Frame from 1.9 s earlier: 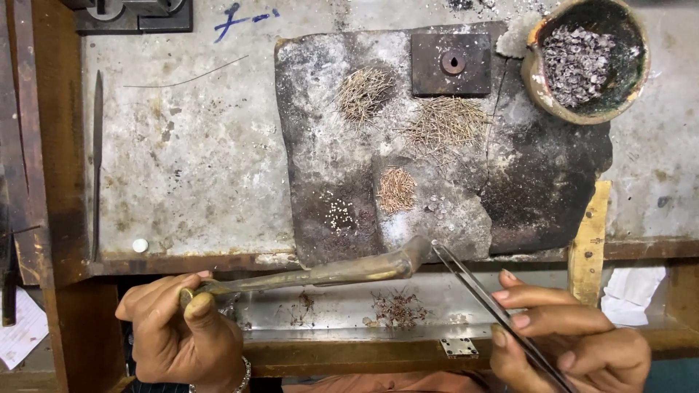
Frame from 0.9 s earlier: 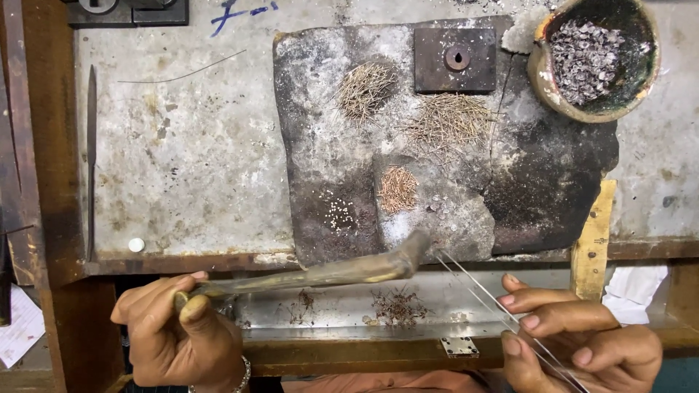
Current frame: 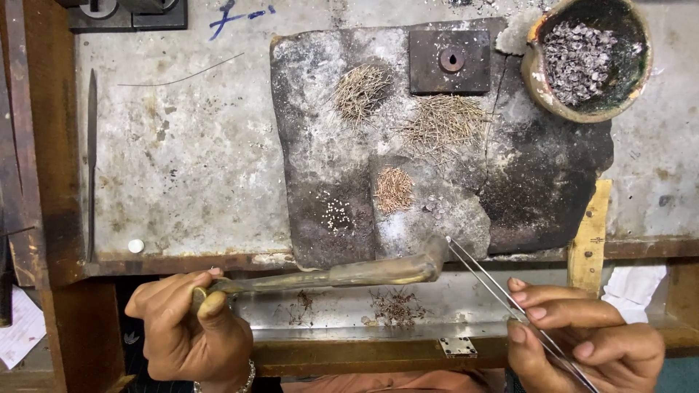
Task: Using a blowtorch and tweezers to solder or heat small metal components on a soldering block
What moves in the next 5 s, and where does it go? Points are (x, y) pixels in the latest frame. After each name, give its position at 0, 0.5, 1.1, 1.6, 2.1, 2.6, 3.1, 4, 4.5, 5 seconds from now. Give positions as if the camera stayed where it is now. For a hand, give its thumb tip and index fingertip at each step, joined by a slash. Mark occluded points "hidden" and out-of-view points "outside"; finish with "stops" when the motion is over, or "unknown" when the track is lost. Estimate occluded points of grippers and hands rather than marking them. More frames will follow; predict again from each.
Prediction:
brass blowtorch: (319, 279) (329, 279) (320, 279) (319, 280) (319, 280) (311, 278) (304, 278) (292, 277) stops
long steel tweezers: (521, 314) (523, 317) (520, 317) (521, 314) (525, 315) (524, 309) (520, 308) (491, 321) (492, 317) (522, 309)
left hand: (213, 291)/(208, 284) (224, 292)/(216, 280) (215, 294)/(207, 282) (214, 295)/(207, 282) (215, 294)/(208, 282) (205, 295)/(196, 283) (196, 295)/(190, 288) (179, 302)/(173, 288) stops
right hand: (518, 336)/(590, 348) (519, 339)/(583, 349) (521, 338)/(584, 349) (521, 334)/(587, 344) (529, 337)/(597, 343) (514, 321)/(590, 329) (512, 319)/(581, 330) (496, 343)/(559, 351) (491, 340)/(557, 347) (512, 321)/(593, 332)

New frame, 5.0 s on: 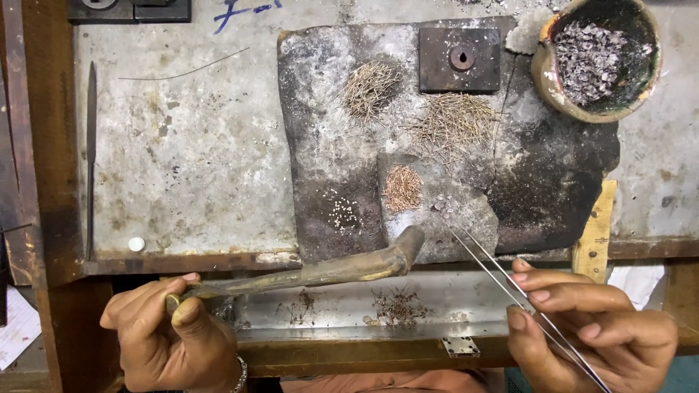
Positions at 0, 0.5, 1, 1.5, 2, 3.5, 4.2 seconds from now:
brass blowtorch: (298, 277) (305, 278) (314, 280) (315, 275) (315, 275) (299, 272) (300, 271)
long steel tweezers: (529, 309) (515, 318) (503, 317) (506, 312) (505, 312) (508, 309) (521, 312)
left hand: (187, 300)/(179, 288) (194, 297)/(188, 288) (207, 299)/(197, 288) (208, 294)/(197, 285) (207, 294)/(196, 285) (190, 293)/(181, 283) (193, 294)/(182, 284)
right hand: (518, 321)/(600, 333) (510, 341)/(575, 349) (503, 340)/(572, 354) (498, 334)/(571, 346) (498, 333)/(571, 344) (514, 334)/(586, 339) (521, 330)/(597, 326)

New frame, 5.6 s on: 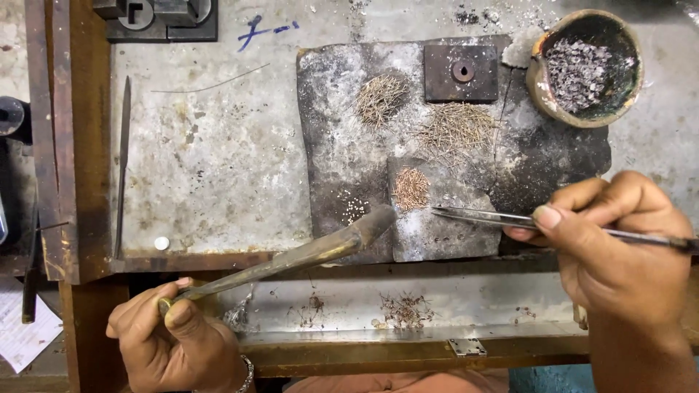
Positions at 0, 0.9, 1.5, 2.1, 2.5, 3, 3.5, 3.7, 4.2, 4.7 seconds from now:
brass blowtorch: (284, 262) (308, 276) (305, 278) (311, 287) (309, 287) (318, 293) stops
long steel tweezers: (562, 227) (548, 286) (544, 291) (540, 304) stops
left hand: (173, 302)/(172, 296) (205, 295)/(197, 289) (202, 297)/(195, 288) (207, 303)/(199, 292) (204, 301)/(195, 295) (213, 305)/(206, 294) (213, 302)/(208, 293) stops
right hand: (547, 215)/(589, 228) (527, 292)/(566, 296) (526, 296)/(564, 302) (529, 307)/(565, 317) (525, 308)/(561, 315) (524, 306)/(560, 317) (525, 309)/(560, 314) (524, 308)/(560, 316) (521, 310)/(559, 316) (520, 312)/(557, 316)

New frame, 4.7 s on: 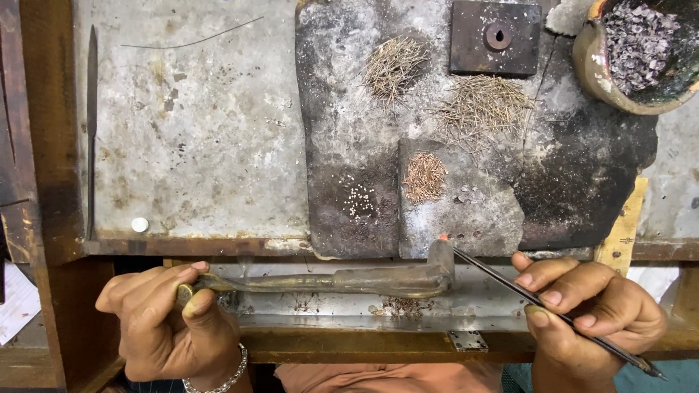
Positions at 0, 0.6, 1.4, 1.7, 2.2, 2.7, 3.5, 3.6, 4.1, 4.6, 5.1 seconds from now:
brass blowtorch: (317, 283) (307, 283) (316, 284) (317, 282) (304, 280) (304, 278) (301, 277) (302, 277) (303, 281) (313, 275) (306, 271)
left hand: (201, 295)/(194, 280) (186, 298)/(181, 287) (198, 297)/(193, 280) (199, 295)/(193, 279) (186, 294)/(180, 281) (184, 296)/(179, 280) (182, 295)/(178, 282) (184, 293)/(177, 281) (187, 296)/(180, 280) (199, 289)/(192, 278) (189, 291)/(184, 278)
right hand: (535, 317)/(580, 327) (541, 318)/(583, 325) (539, 313)/(582, 322) (539, 312)/(582, 323) (540, 311)/(581, 320) (545, 315)/(596, 325) (530, 314)/(581, 325) (531, 317)/(579, 325) (533, 317)/(581, 324) (533, 317)/(581, 322) (533, 314)/(578, 327)

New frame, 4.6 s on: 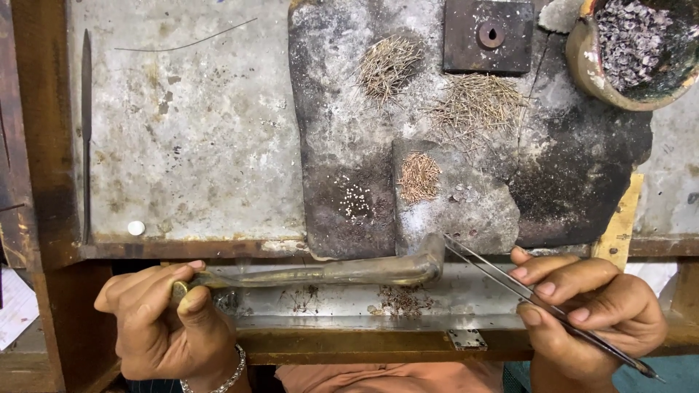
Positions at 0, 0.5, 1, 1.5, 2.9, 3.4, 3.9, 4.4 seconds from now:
brass blowtorch: (310, 275) (303, 271) (279, 258) (277, 259) (319, 259) (319, 259) (317, 271) (322, 282)
long steel tweezers: (552, 308) (549, 310) (574, 320) (552, 297) (590, 322) (569, 300) (566, 298) (558, 303)
left hand: (195, 291)/(188, 280) (185, 292)/(180, 280) (149, 294)/(149, 286) (146, 297)/(145, 287) (205, 287)/(194, 278) (207, 283)/(198, 274) (204, 286)/(196, 276) (205, 291)/(198, 283)
right hand: (530, 314)/(577, 319) (530, 312)/(575, 324) (558, 333)/(615, 332) (526, 309)/(561, 310) (559, 329)/(599, 331) (551, 298)/(594, 320) (552, 298)/(586, 318) (548, 307)/(587, 319)

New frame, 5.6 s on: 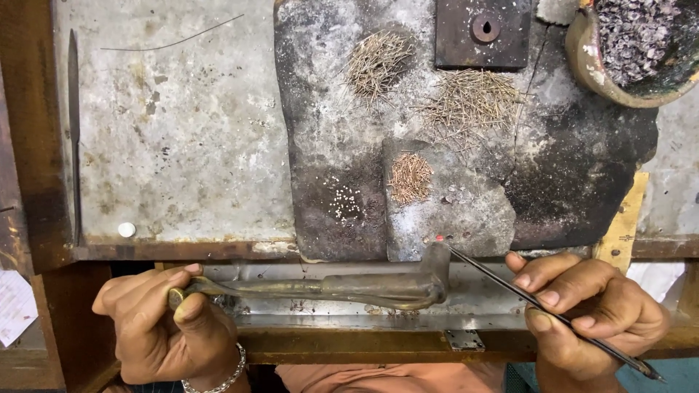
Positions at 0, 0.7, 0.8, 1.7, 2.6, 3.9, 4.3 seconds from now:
brass blowtorch: (311, 288) (314, 285) (314, 285) (298, 285) (286, 275) (279, 272) (281, 270)
long steel tweezers: (555, 313) (557, 316) (557, 316) (552, 313) (584, 307) (552, 273) (574, 289)
left hand: (190, 300)/(185, 286) (192, 297)/(189, 283) (193, 296)/(190, 282) (174, 300)/(169, 287) (155, 294)/(156, 283) stops
right hand: (540, 313)/(577, 328) (538, 314)/(577, 328) (539, 316)/(578, 330) (536, 315)/(580, 331) (577, 314)/(626, 320) (538, 265)/(585, 283) (557, 294)/(597, 297)

